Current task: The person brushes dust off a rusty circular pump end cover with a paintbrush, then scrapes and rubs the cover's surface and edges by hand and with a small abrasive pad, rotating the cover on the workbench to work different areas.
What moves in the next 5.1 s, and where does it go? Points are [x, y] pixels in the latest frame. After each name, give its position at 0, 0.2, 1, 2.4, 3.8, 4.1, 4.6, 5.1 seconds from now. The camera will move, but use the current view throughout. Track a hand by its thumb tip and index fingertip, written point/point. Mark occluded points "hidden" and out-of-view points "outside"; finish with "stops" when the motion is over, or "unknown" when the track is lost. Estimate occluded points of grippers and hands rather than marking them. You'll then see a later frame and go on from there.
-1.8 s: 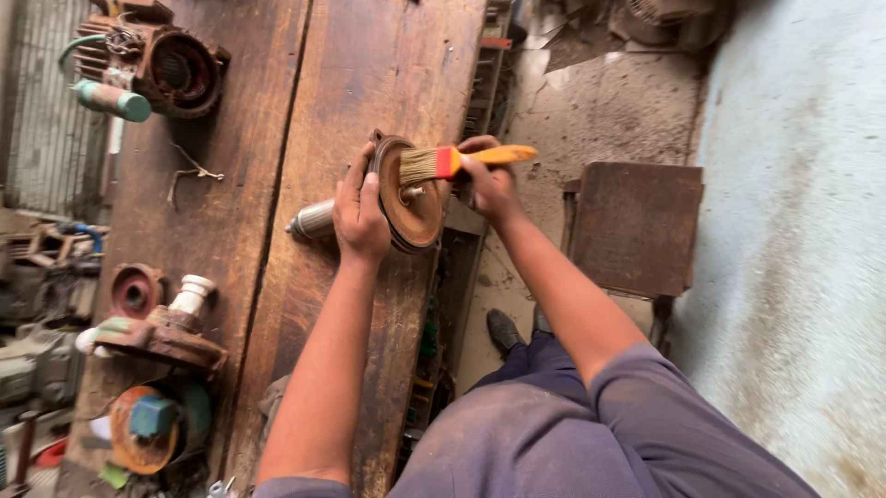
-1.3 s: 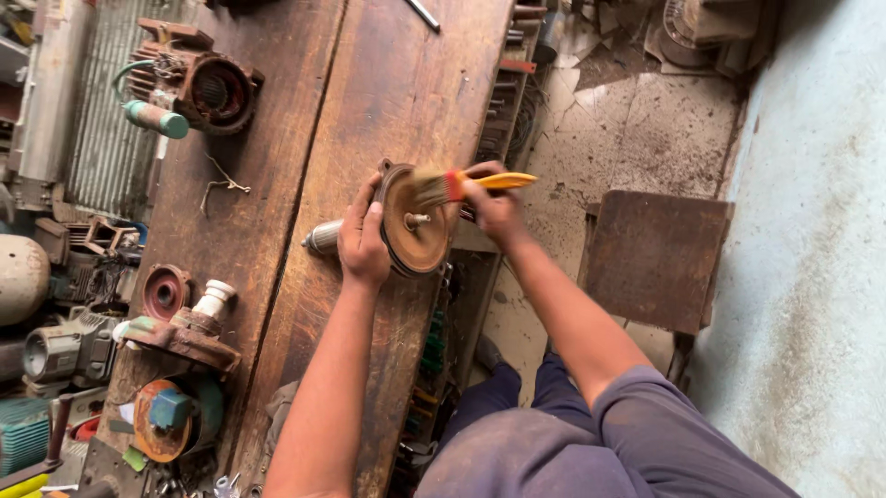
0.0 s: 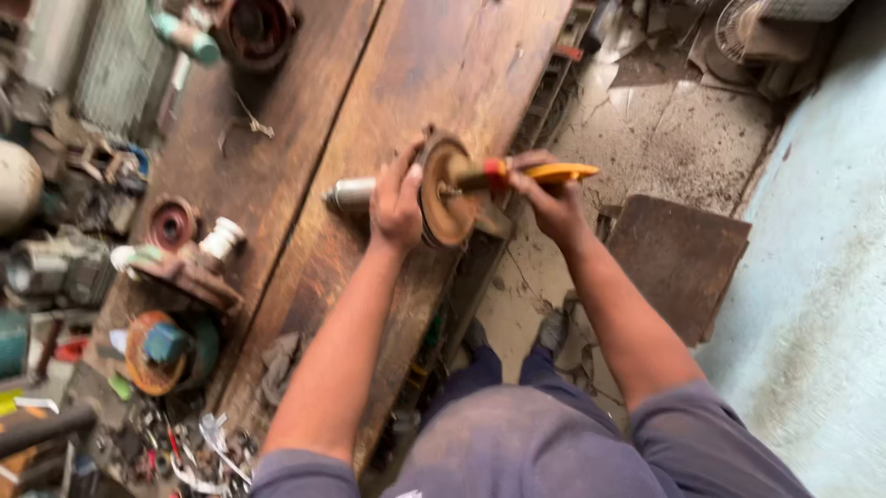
paintbrush with orange handle: [519, 174] [519, 179] [526, 174] [485, 187] [506, 172] [505, 201] [512, 204] [482, 201]
right hand: [507, 179]/[504, 168] [499, 172]/[501, 167] [515, 167]/[511, 164] [467, 200]/[474, 200] [501, 164]/[496, 156] [491, 177]/[491, 179] [496, 178]/[491, 180] [471, 193]/[475, 196]

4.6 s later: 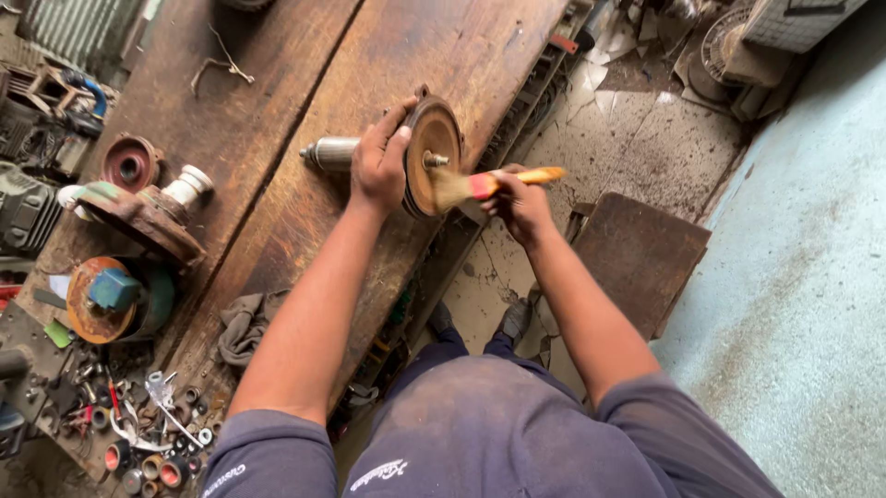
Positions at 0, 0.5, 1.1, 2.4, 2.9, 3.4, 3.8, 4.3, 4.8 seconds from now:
rusty pump end cover with rotor shaft: [425, 158] [424, 157] [424, 156] [424, 157] [425, 158] [427, 159] [431, 157] [433, 154] [420, 175]
paintbrush with orange handle: [496, 183] [467, 174] [477, 172] [500, 175] [495, 175] [505, 192] [534, 203] [582, 134] outside
left hand: [403, 128]/[412, 96] [407, 122]/[414, 92] [410, 118]/[418, 87] [405, 122]/[413, 91] [409, 122]/[418, 93] [419, 126]/[428, 97] [457, 146]/[444, 94] [459, 177]/[438, 122] [435, 219]/[420, 165]
right hand: [482, 155]/[477, 156] [457, 164]/[461, 168] [471, 157]/[473, 156] [473, 168]/[476, 167] [468, 164]/[476, 165] [485, 175]/[495, 175] [509, 177]/[516, 178] [533, 160]/[573, 116] outside

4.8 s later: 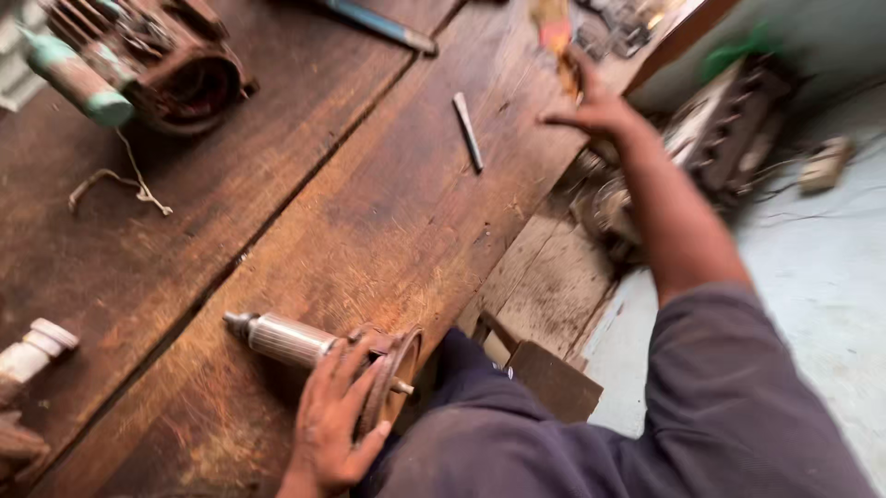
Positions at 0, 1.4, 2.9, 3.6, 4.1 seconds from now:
rusty pump end cover with rotor shaft: [377, 379] [362, 393] stops
gray-brown rag: hidden outside [523, 420] [505, 437] [523, 402]
brown square-top stool: [554, 383] [554, 383] [554, 383] [554, 383] [542, 429]
left hand: [386, 427]/[377, 362] outside outside outside [300, 482]/[276, 481]
right hand: [522, 121]/[553, 28] [343, 488]/[335, 453] [502, 455]/[501, 412] [509, 437]/[505, 427] [510, 408]/[513, 393]

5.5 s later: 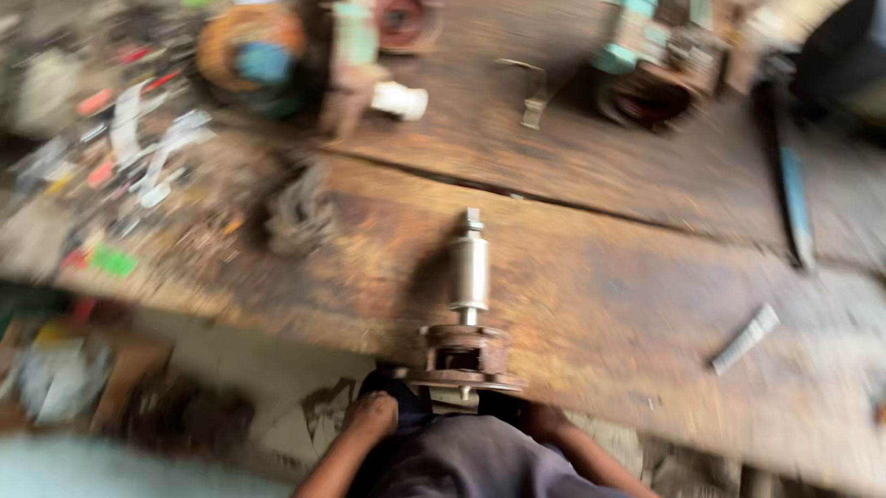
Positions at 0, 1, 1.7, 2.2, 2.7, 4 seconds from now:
small green abrasive pad: outside outside outside outside [175, 109] [616, 367]
left hand: [393, 404]/[393, 408] [268, 421]/[279, 425] unknown
right hand: [495, 406]/[502, 392] [371, 443]/[379, 438] [194, 6]/outside outside [197, 119]/[175, 84] [633, 394]/[657, 392]

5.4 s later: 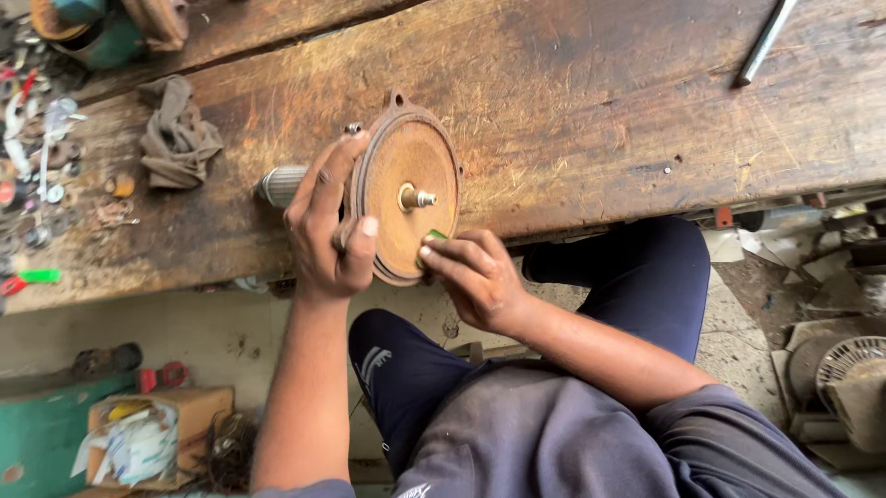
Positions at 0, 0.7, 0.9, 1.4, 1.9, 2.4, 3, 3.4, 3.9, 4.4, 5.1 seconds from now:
small green abrasive pad: [433, 239] [444, 225] [438, 244] [430, 235] [425, 209] [427, 201] [427, 199] [424, 199] [428, 197] [414, 209] [411, 226]
left hand: [369, 216]/[358, 137] [376, 213]/[372, 140] [378, 216]/[373, 135] [380, 211]/[370, 133] [378, 206]/[370, 125] [373, 205]/[367, 122] [372, 200]/[365, 122] [372, 202]/[365, 122] [371, 202]/[367, 121] [372, 200]/[362, 117] [374, 206]/[368, 121]
right hand: [444, 264]/[428, 238] [454, 242]/[439, 223] [456, 241]/[451, 221] [448, 251]/[436, 225] [436, 235]/[429, 209] [435, 231]/[430, 204] [442, 234]/[426, 210] [431, 230]/[423, 202] [435, 222]/[426, 197] [435, 231]/[423, 205] [431, 237]/[421, 212]

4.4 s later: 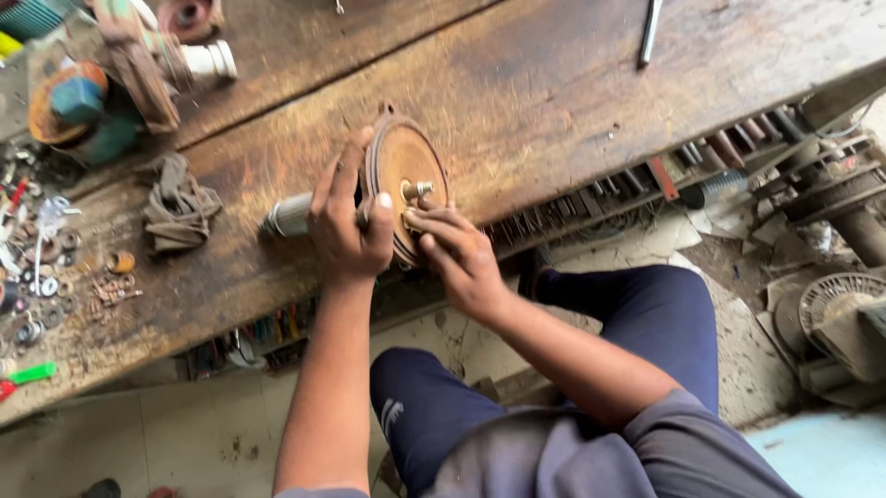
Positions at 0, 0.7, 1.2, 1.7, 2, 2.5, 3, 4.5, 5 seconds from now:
small green abrasive pad: [410, 217] [410, 231] [419, 212] [426, 206] [418, 222] [431, 206] [419, 228] [413, 232] [407, 240]
right hand: [431, 234]/[417, 212] [429, 239]/[417, 217] [431, 236]/[420, 210] [434, 236]/[424, 208] [436, 241]/[424, 217] [442, 240]/[427, 229] [440, 240]/[427, 226] [429, 251]/[418, 235] [413, 249]/[404, 233]

